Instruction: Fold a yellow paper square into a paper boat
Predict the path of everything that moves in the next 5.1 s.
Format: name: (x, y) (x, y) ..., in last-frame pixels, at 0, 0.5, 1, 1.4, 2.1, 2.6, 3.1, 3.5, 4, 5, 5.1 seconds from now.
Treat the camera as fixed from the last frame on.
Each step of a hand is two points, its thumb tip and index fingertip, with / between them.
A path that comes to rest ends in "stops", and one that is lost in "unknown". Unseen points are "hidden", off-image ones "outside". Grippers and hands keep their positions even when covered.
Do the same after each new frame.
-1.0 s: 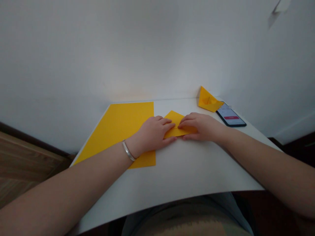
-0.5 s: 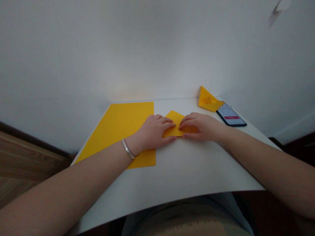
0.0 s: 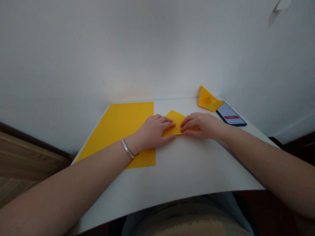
yellow paper folded into a triangular hat shape: (177, 123) (177, 124) (176, 123) (176, 124) (176, 127) (176, 128) (173, 126) stops
left hand: (176, 136)/(175, 127) (172, 131)/(175, 128) (173, 135)/(171, 131) (165, 128)/(164, 131) (167, 130)/(162, 131) (167, 131)/(162, 131) (169, 129)/(164, 130) (168, 129)/(163, 128) (161, 131)/(161, 126) (168, 129)/(164, 124) (168, 130)/(163, 125)
right hand: (185, 133)/(182, 134) (185, 132)/(183, 134) (183, 138)/(181, 132) (190, 129)/(185, 129) (202, 128)/(203, 130) (208, 125)/(204, 126) (179, 128)/(177, 128) (177, 129)/(176, 126) (178, 129)/(176, 126) (177, 130)/(178, 126) (178, 130)/(179, 127)

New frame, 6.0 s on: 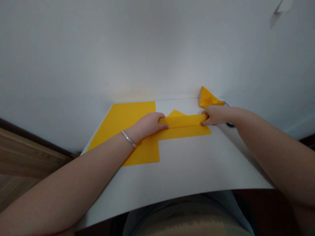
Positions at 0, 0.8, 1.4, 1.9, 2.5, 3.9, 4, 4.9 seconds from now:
left hand: (168, 126)/(164, 122) (166, 124)/(175, 112) (176, 129)/(181, 118) (178, 131)/(184, 123) (176, 123)/(181, 115) (151, 128)/(159, 119) (151, 128)/(159, 120) (167, 125)/(161, 122)
right hand: (202, 124)/(205, 124) (199, 123)/(205, 124) (197, 122)/(201, 124) (193, 118)/(192, 119) (182, 125)/(174, 126) (203, 123)/(200, 124) (203, 123)/(200, 125) (199, 116)/(200, 120)

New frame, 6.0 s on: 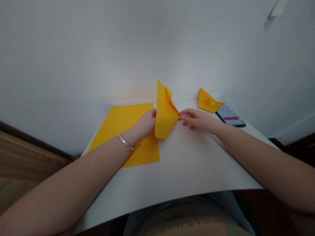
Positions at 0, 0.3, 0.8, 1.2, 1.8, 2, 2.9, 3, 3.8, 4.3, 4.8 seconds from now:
yellow paper folded into a triangular hat shape: (166, 111) (168, 117) (172, 120) (184, 127) (175, 126) (175, 126) (176, 127) (176, 126) (176, 122) stops
left hand: (173, 118)/(172, 116) (178, 128)/(180, 123) (176, 139)/(178, 143) (174, 126)/(178, 135) (171, 130)/(173, 119) (172, 130)/(173, 117) (176, 139)/(176, 123) (175, 139)/(175, 123) (175, 135)/(173, 130) (167, 132)/(163, 133) (166, 129)/(162, 132)
right hand: (181, 118)/(178, 116) (178, 123)/(174, 117) (185, 119)/(182, 110) (188, 122)/(181, 113) (183, 126)/(176, 119) (178, 131)/(170, 119) (186, 136)/(176, 127) (188, 138)/(176, 126) (183, 134)/(177, 128) (197, 129)/(195, 131) (201, 128)/(200, 129)

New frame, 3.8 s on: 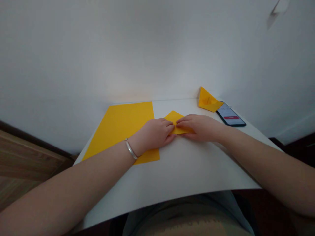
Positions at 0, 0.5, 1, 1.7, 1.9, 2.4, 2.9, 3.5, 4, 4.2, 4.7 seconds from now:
left hand: (175, 135)/(173, 130) (166, 132)/(162, 133) (166, 129)/(162, 132) (165, 128)/(162, 129) (165, 129)/(162, 129) (168, 127)/(164, 129) (166, 128)/(162, 127) (159, 131)/(154, 130) (153, 132)/(152, 128) (158, 130)/(157, 126) (169, 129)/(165, 122)
right hand: (183, 135)/(177, 128) (198, 129)/(195, 131) (202, 128)/(200, 129) (200, 125)/(199, 127) (200, 126)/(199, 128) (179, 127)/(179, 127) (177, 127)/(177, 125) (177, 128)/(179, 126) (177, 128)/(178, 126) (177, 128)/(178, 126) (178, 129)/(176, 121)

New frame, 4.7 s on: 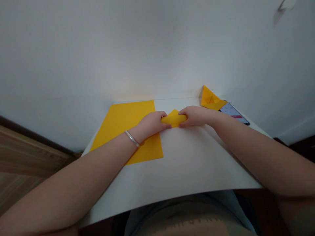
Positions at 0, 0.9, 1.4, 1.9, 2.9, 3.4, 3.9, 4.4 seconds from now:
left hand: (171, 126)/(167, 120) (169, 126)/(164, 121) (169, 127)/(164, 121) (169, 127)/(165, 122) (172, 126)/(168, 120) (171, 126)/(165, 117) (164, 128)/(162, 118) (157, 130)/(157, 119)
right hand: (180, 126)/(178, 119) (195, 127)/(200, 124) (195, 126)/(200, 124) (199, 126)/(205, 124) (176, 127)/(185, 124) (177, 127)/(185, 123) (190, 127)/(199, 124) (200, 127)/(207, 125)

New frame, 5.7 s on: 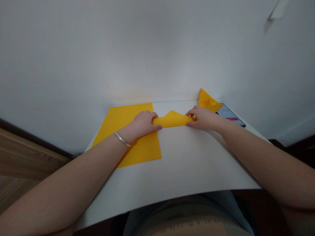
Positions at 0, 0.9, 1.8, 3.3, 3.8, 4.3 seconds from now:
yellow paper folded into a triangular hat shape: (173, 119) (174, 119) (177, 118) (181, 113) stops
left hand: (161, 126)/(157, 120) (162, 126)/(161, 115) (162, 123)/(163, 119) (169, 128)/(162, 128) (166, 127)/(162, 127) (165, 126)/(162, 126)
right hand: (187, 124)/(186, 117) (186, 122)/(184, 114) (192, 115)/(188, 115) (172, 126)/(172, 127) (173, 126)/(174, 126) (173, 126)/(169, 126)

